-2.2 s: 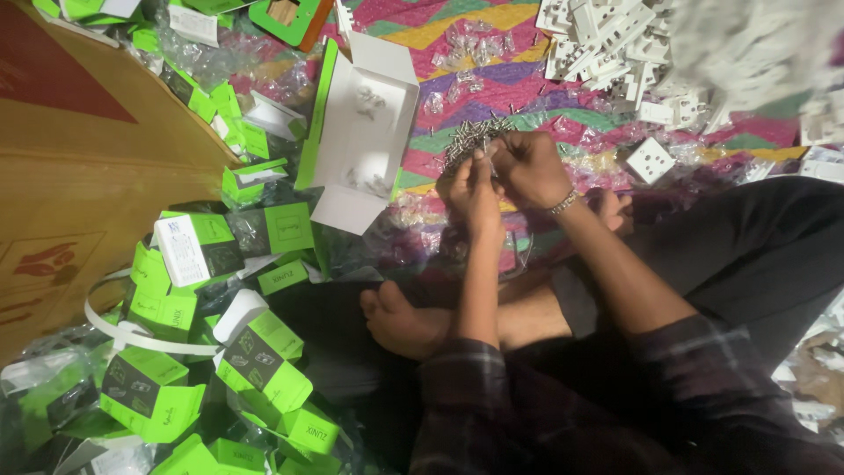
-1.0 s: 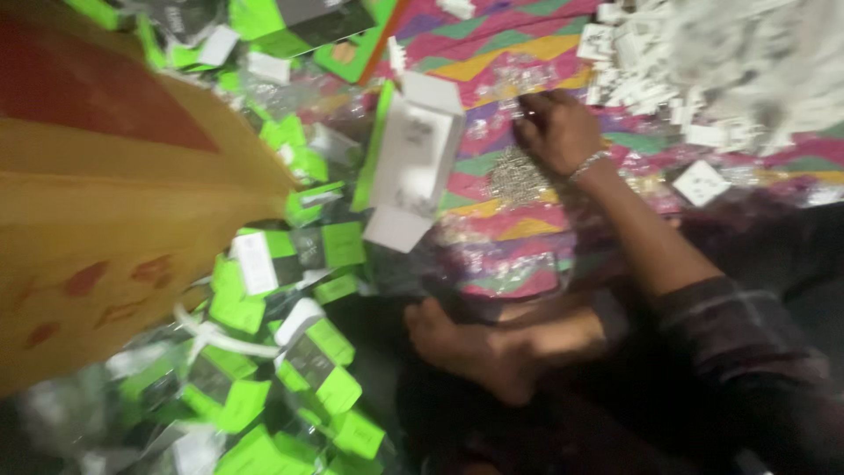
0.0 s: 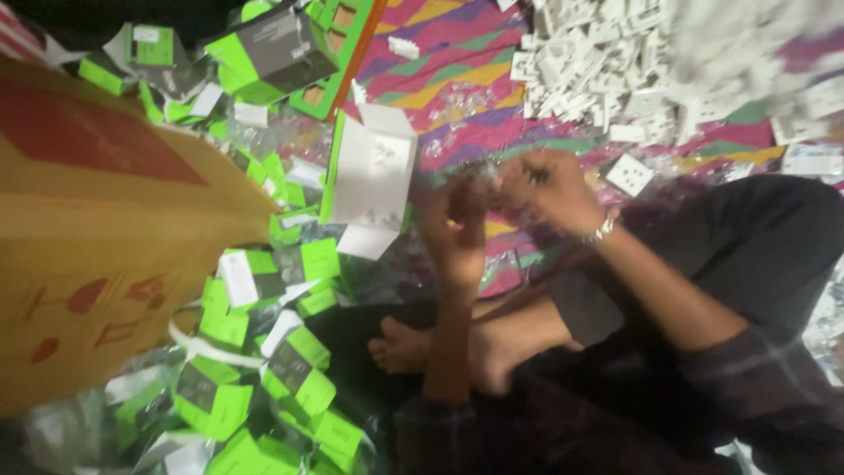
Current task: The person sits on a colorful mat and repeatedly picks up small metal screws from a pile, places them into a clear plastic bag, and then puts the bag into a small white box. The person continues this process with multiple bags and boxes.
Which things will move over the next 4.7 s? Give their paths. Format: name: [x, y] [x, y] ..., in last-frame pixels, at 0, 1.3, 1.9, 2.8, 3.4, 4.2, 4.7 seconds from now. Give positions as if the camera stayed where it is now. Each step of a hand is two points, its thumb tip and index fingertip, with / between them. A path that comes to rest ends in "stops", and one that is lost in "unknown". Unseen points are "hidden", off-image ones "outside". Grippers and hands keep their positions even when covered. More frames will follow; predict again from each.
small clear plastic bag: [489, 175] [504, 203] [515, 211] [505, 210] [507, 200] [479, 203] [484, 207]
left hand: [480, 185]/[471, 173] [506, 209]/[505, 202] [506, 212]/[506, 196] [501, 214]/[508, 228] [505, 211]/[505, 215] [489, 207]/[478, 195] [474, 202]/[476, 197]
right hand: [509, 184]/[508, 183] [525, 216]/[524, 208] [522, 221]/[517, 212] [498, 208]/[497, 219] [501, 193]/[509, 205] [528, 162]/[532, 157] [515, 179]/[515, 168]

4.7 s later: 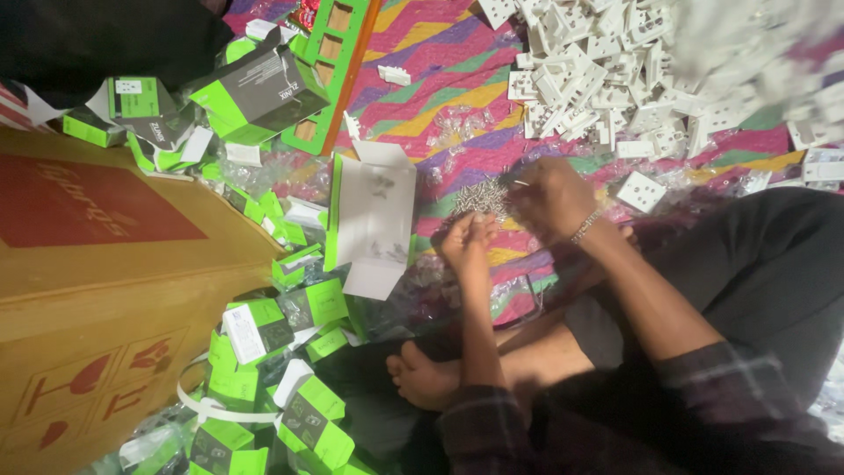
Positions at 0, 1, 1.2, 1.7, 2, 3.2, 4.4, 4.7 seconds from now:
small clear plastic bag: [488, 219] [498, 208] [500, 209] [515, 203] [519, 202] [514, 207] [513, 209] [521, 197]
left hand: [478, 215]/[479, 209] [493, 208]/[502, 208] [492, 207]/[503, 205] [508, 208]/[504, 199] [519, 211]/[511, 197] [512, 211]/[507, 198] [508, 205]/[517, 205] [489, 201]/[499, 209]
right hand: [519, 191]/[518, 180] [503, 206]/[506, 209] [506, 205]/[507, 208] [520, 199]/[522, 207] [522, 193]/[519, 195] [518, 207]/[515, 206] [517, 203]/[512, 209] [520, 194]/[514, 190]

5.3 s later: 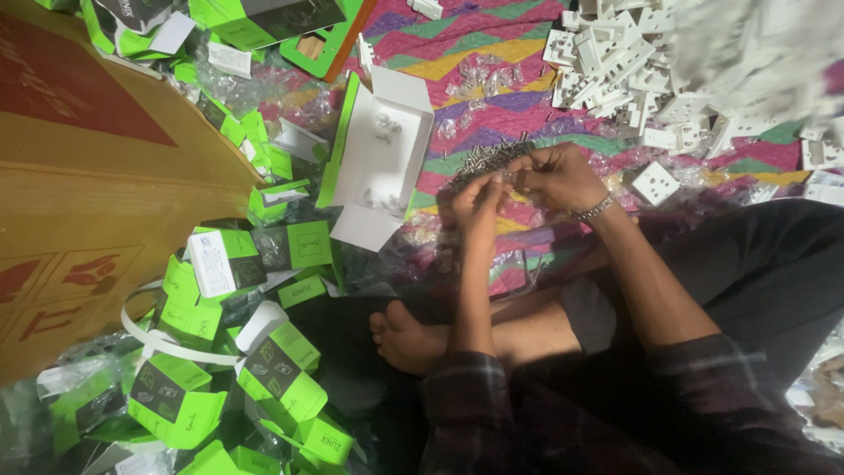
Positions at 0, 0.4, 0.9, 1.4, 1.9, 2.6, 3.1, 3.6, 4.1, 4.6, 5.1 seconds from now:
small clear plastic bag: [509, 179] [509, 178] [509, 177] [505, 181] [498, 181] [498, 175] [496, 179] [498, 179] [495, 175] [499, 169] [577, 152]
left hand: [499, 179]/[502, 174] [503, 181]/[504, 172] [507, 182]/[507, 174] [504, 182]/[507, 179] [495, 173]/[504, 180] [499, 178]/[502, 173] [487, 178]/[487, 175] [496, 183]/[496, 181] [488, 177]/[499, 189] [490, 178]/[499, 182] [488, 175]/[486, 186]
right hand: [518, 180]/[512, 178] [517, 180]/[514, 174] [516, 179]/[518, 184] [520, 173]/[518, 174] [512, 185]/[511, 179] [511, 176]/[510, 178] [504, 182]/[504, 182] [510, 172]/[513, 167] [507, 173]/[513, 171] [511, 164]/[515, 170] [585, 150]/[603, 144]

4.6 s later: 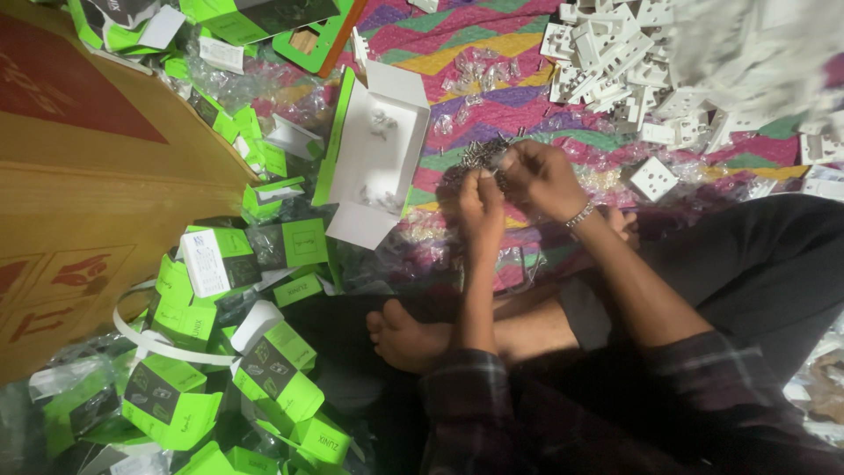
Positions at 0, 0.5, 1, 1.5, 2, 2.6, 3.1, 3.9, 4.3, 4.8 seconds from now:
small clear plastic bag: [496, 165] [575, 147] hidden hidden hidden hidden hidden hidden hidden hidden
small clear plastic bag: hidden hidden [467, 109] [554, 166] [498, 174] [490, 176] [506, 188] [512, 186] [517, 188] hidden
left hand: [487, 175]/[496, 178] [485, 171]/[483, 182] [516, 173]/[514, 172] [547, 178]/[555, 174] [498, 175]/[501, 162] [485, 171]/[482, 170] [500, 188]/[501, 180] [511, 191]/[497, 176] [522, 198]/[522, 187] [526, 238]/[533, 227]
right hand: [509, 159]/[512, 166] [583, 146]/[601, 140] [477, 119]/[460, 103] [551, 173]/[550, 159] [497, 171]/[506, 175] [509, 202]/[507, 177] [511, 206]/[514, 193] [530, 170]/[525, 153] [515, 181]/[518, 187] [610, 80]/[598, 105]

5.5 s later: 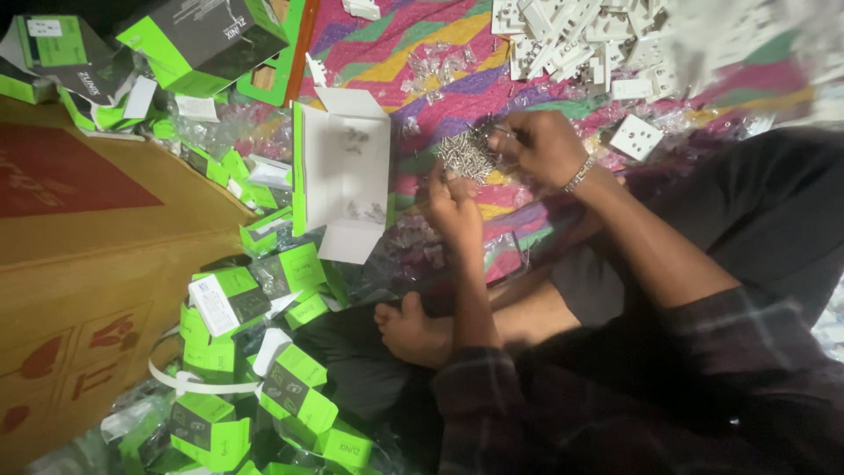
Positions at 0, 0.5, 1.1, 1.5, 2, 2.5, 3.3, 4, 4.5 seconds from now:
small clear plastic bag: hidden hidden hidden [505, 66] [517, 152] [496, 160] [497, 160] [497, 163] [529, 187]
left hand: [456, 174]/[445, 158] [483, 177]/[469, 147] [517, 177]/[514, 165] [514, 166]/[510, 155] [509, 160]/[517, 148] [489, 160]/[502, 165] [488, 160]/[494, 152] [496, 161]/[497, 157] [518, 187]/[516, 172]
right hand: [493, 141]/[499, 143] [489, 185]/[479, 170] [506, 81]/[502, 58] [504, 71]/[508, 62] [518, 162]/[523, 166] [502, 163]/[503, 163] [512, 142]/[507, 144] [506, 169]/[508, 168] [534, 111]/[535, 113]

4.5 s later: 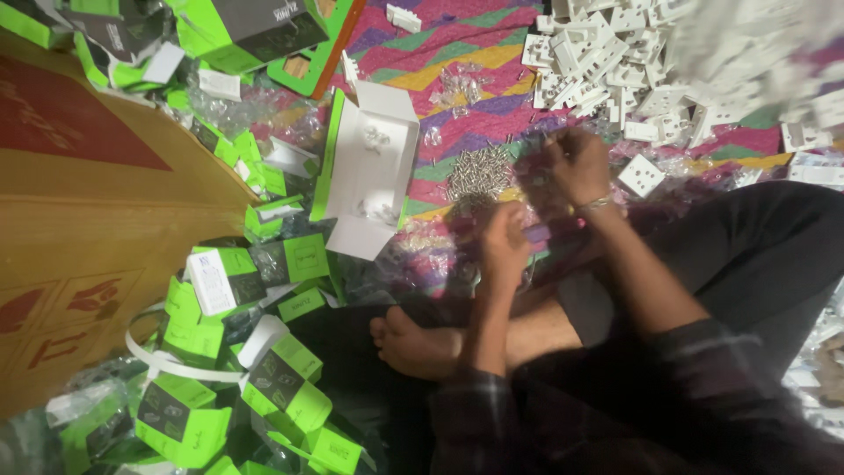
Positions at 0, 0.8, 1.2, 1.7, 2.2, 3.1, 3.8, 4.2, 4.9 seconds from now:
small clear plastic bag: [525, 215] [508, 187] [493, 187] [480, 180] hidden hidden hidden hidden hidden
small clear plastic bag: hidden hidden hidden hidden hidden [523, 154] [501, 183] stops
left hand: [514, 213]/[515, 199] [510, 192]/[514, 196] [489, 182]/[482, 176] [481, 186]/[467, 167] [530, 184]/[526, 168] [523, 171]/[521, 161] [495, 182]/[501, 181] [486, 178]/[488, 176] [490, 185]/[492, 178]
right hand: [537, 145]/[538, 148] [509, 177]/[509, 190] [537, 141]/[532, 153] [498, 179]/[493, 184] [602, 133]/[633, 119] [526, 151]/[530, 146] [508, 184]/[515, 188] [511, 200]/[521, 197] [501, 201]/[509, 195]

